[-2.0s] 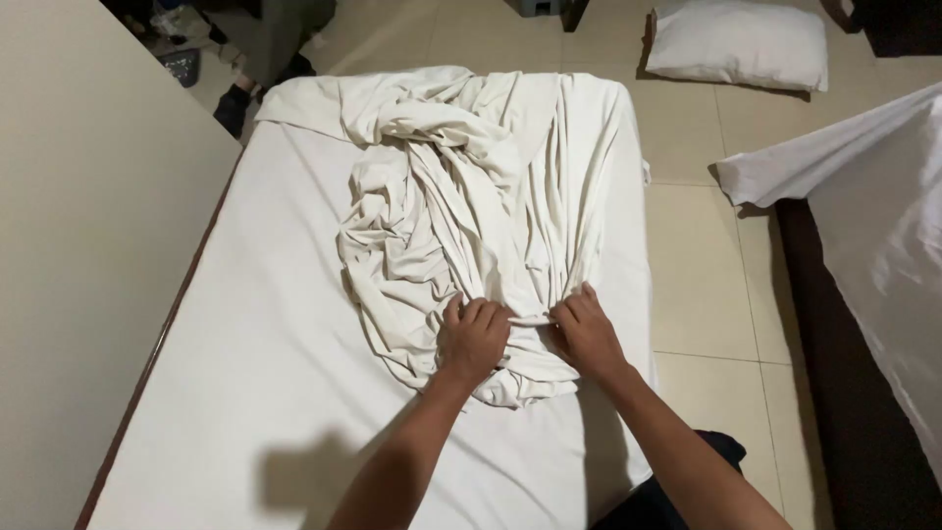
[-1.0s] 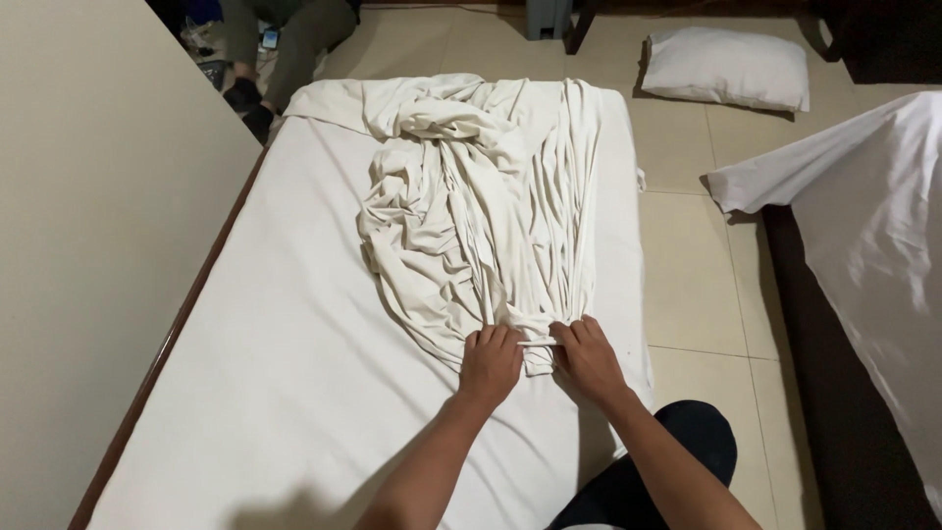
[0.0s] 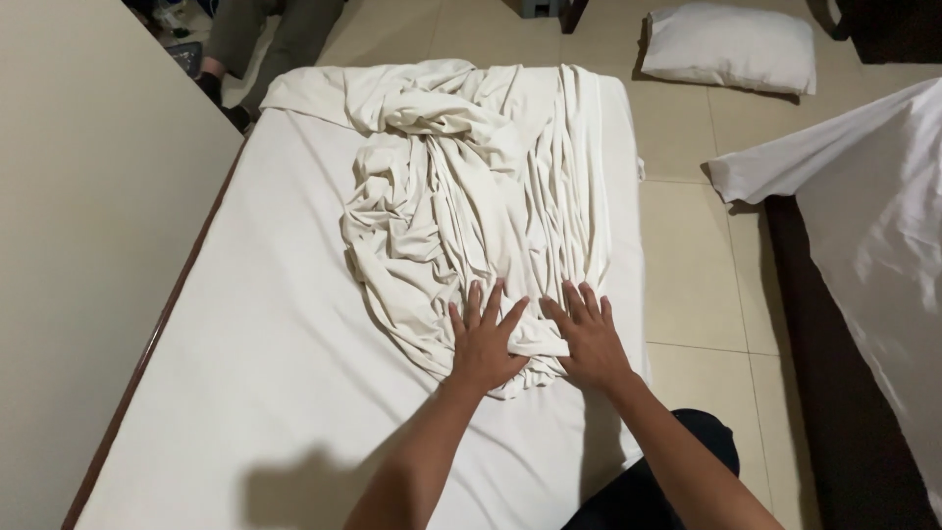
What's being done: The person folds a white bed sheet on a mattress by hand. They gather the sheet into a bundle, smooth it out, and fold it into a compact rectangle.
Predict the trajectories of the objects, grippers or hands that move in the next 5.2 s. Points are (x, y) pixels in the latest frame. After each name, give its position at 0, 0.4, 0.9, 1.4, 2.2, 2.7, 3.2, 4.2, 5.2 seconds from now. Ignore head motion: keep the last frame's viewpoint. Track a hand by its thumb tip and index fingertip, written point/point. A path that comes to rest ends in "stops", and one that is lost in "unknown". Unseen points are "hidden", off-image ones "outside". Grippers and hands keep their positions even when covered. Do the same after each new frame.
crumpled off-white bed sheet: (478, 209) (475, 201) (487, 184) (490, 178) (484, 180) (466, 203) (442, 195) (453, 197) (483, 222)
left hand: (530, 358)/(526, 298) (543, 348)/(523, 288) (557, 330)/(531, 266) (551, 321)/(526, 264) (548, 328)/(522, 266) (525, 357)/(514, 281) (483, 352)/(504, 311) (508, 401)/(512, 345) (527, 389)/(534, 350)
right hand: (557, 354)/(546, 298) (538, 350)/(547, 288) (550, 324)/(554, 260) (541, 313)/(547, 255) (554, 321)/(545, 260) (553, 348)/(527, 307) (537, 379)/(514, 337) (524, 410)/(523, 365) (535, 404)/(558, 358)

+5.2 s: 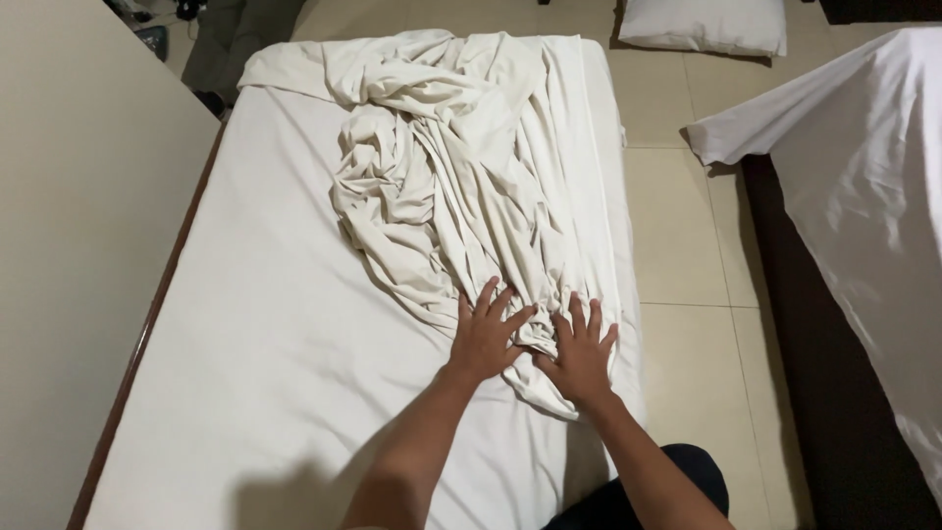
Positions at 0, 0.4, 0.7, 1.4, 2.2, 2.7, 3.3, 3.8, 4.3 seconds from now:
left hand: (527, 345)/(531, 308) (524, 339)/(523, 314) (519, 351)/(519, 319) (511, 373)/(513, 344) (540, 350)/(534, 273) (525, 342)/(528, 289) (507, 334)/(512, 312) (501, 341)/(507, 320) (497, 358)/(503, 337)
right hand: (536, 360)/(555, 314) (531, 352)/(550, 327) (530, 357)/(548, 335) (532, 375)/(547, 349) (534, 351)/(570, 292) (520, 347)/(543, 293) (528, 341)/(527, 309) (523, 353)/(524, 321) (520, 371)/(522, 337)

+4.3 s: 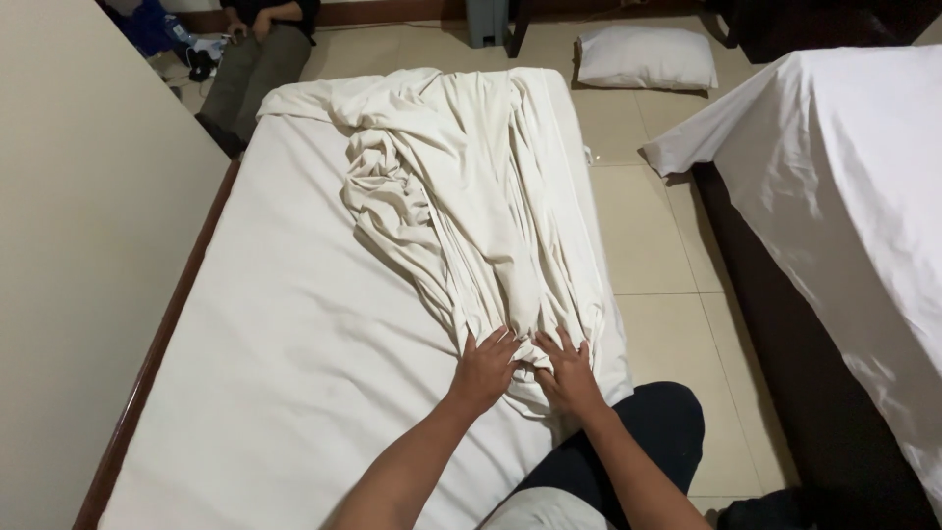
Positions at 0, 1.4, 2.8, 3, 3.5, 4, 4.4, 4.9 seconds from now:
crumpled off-white bed sheet: (477, 215) (481, 188) (482, 174) (485, 176) (493, 178) (490, 169) (491, 164) (490, 160)
left hand: (516, 364)/(518, 343) (520, 323)/(513, 268) (508, 310)/(510, 303) (513, 315)/(515, 305) (531, 320)/(521, 315) (511, 282)/(513, 249) (513, 273)/(517, 243) (506, 266)/(506, 255)
right hand: (540, 372)/(535, 340) (544, 305)/(542, 263) (539, 314)/(538, 297) (539, 320)/(538, 303) (550, 325)/(556, 304) (546, 288)/(556, 254) (536, 281)/(543, 248) (538, 267)/(541, 262)

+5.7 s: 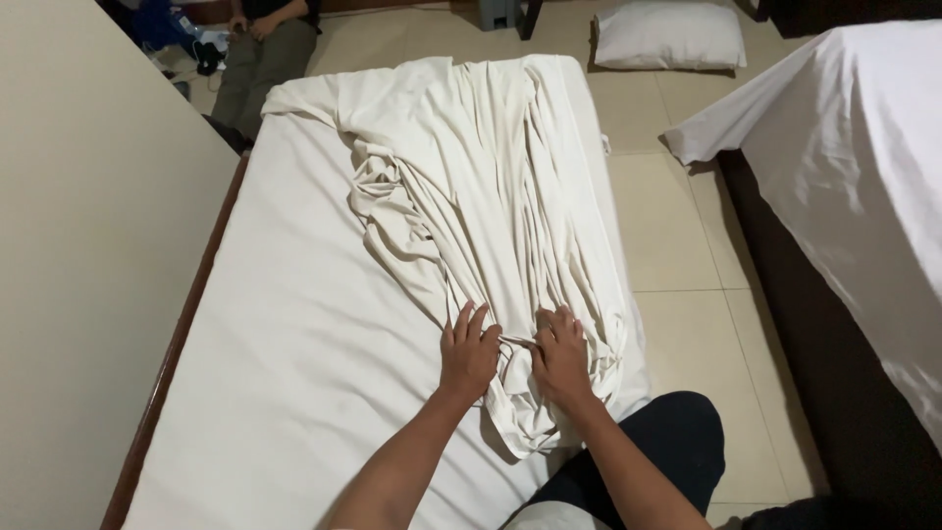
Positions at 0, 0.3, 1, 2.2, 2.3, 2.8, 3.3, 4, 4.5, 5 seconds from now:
left hand: (495, 342)/(497, 330) (496, 345)/(496, 333) (498, 352)/(497, 338) (508, 322)/(500, 272) (507, 314)/(499, 272) (495, 296)/(492, 284) (485, 295)/(480, 294) (485, 306)/(482, 299) (486, 308)/(482, 301) (493, 316)/(489, 289)
right hand: (532, 347)/(535, 338) (533, 349)/(534, 337) (533, 354)/(537, 343) (523, 320)/(541, 266) (524, 316)/(540, 267) (548, 293)/(546, 287) (554, 299)/(542, 288) (552, 308)/(538, 306) (546, 310)/(534, 305) (551, 320)/(538, 312)

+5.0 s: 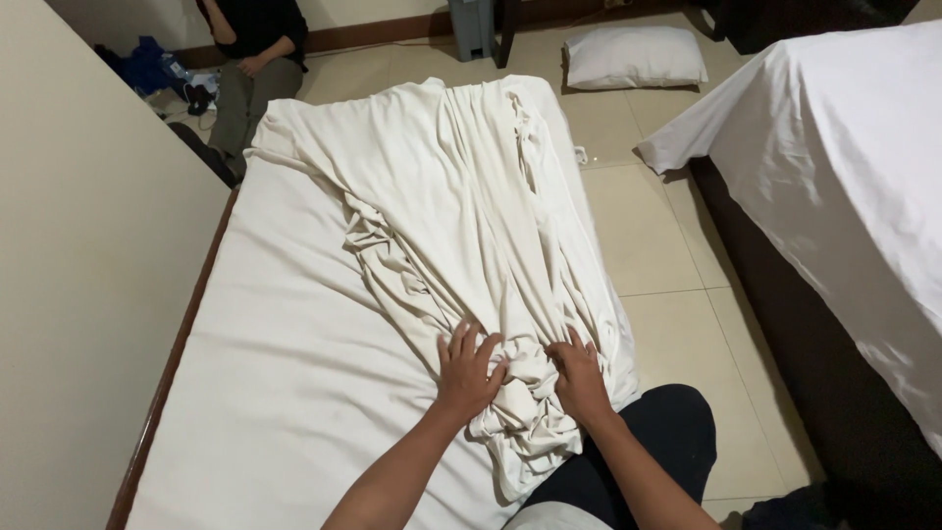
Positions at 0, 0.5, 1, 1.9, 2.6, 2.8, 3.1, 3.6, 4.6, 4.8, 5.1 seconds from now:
crumpled off-white bed sheet: (474, 247) (473, 249) (463, 233) (453, 222) (455, 225) (456, 227) (456, 227) (456, 228) (458, 237) (457, 235) (458, 223)
left hand: (505, 364)/(497, 335) (539, 362)/(539, 311) (535, 344)/(530, 299) (527, 336)/(524, 296) (529, 336)/(525, 297) (529, 339)/(525, 299) (528, 340)/(527, 300) (527, 341)/(525, 301) (529, 338)/(522, 300) (537, 337)/(519, 290) (539, 325)/(509, 285)
right hand: (562, 361)/(549, 354) (560, 362)/(577, 318) (549, 349)/(557, 306) (543, 344)/(552, 301) (545, 346)/(555, 303) (546, 345)/(556, 303) (545, 348)/(556, 305) (542, 347)/(554, 306) (547, 347)/(557, 314) (549, 340)/(560, 309) (550, 331)/(561, 294)

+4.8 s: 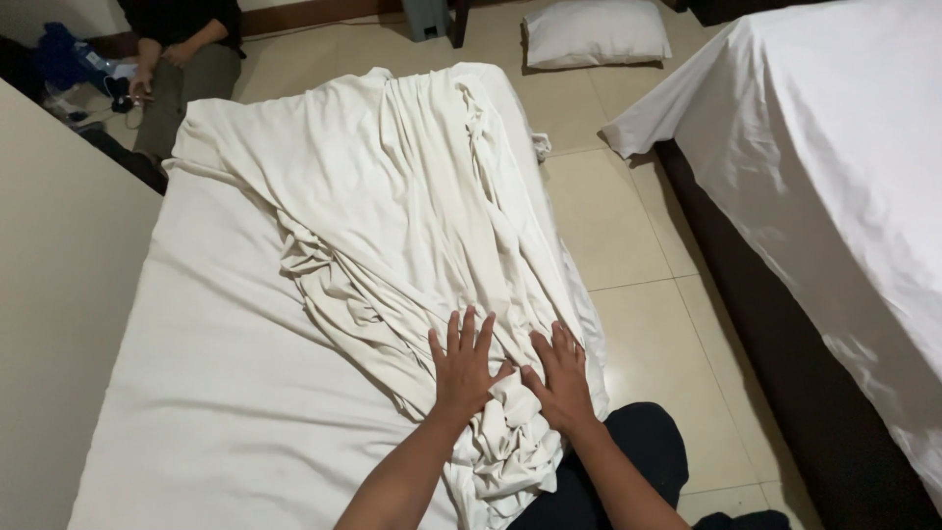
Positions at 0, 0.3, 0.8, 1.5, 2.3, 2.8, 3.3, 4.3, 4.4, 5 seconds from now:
crumpled off-white bed sheet: (421, 256) (422, 243) (404, 229) (411, 200) (418, 187) (435, 214) (442, 226) (462, 221) (465, 220) (456, 247)
left hand: (510, 364)/(490, 314) (513, 350)/(479, 308) (523, 328)/(495, 291) (528, 319)/(507, 275) (529, 303)/(512, 260) (549, 300)/(526, 258) (527, 323)/(511, 293) (470, 341)/(468, 331) (469, 334)/(469, 323) (498, 372)/(501, 363)
right hand: (523, 369)/(534, 334) (524, 359)/(535, 317) (533, 315)/(529, 282) (529, 294)/(517, 263) (530, 284)/(523, 252) (558, 332)/(552, 293) (557, 341)/(557, 310) (530, 344)/(530, 341) (531, 341)/(534, 334) (551, 354)/(554, 349)

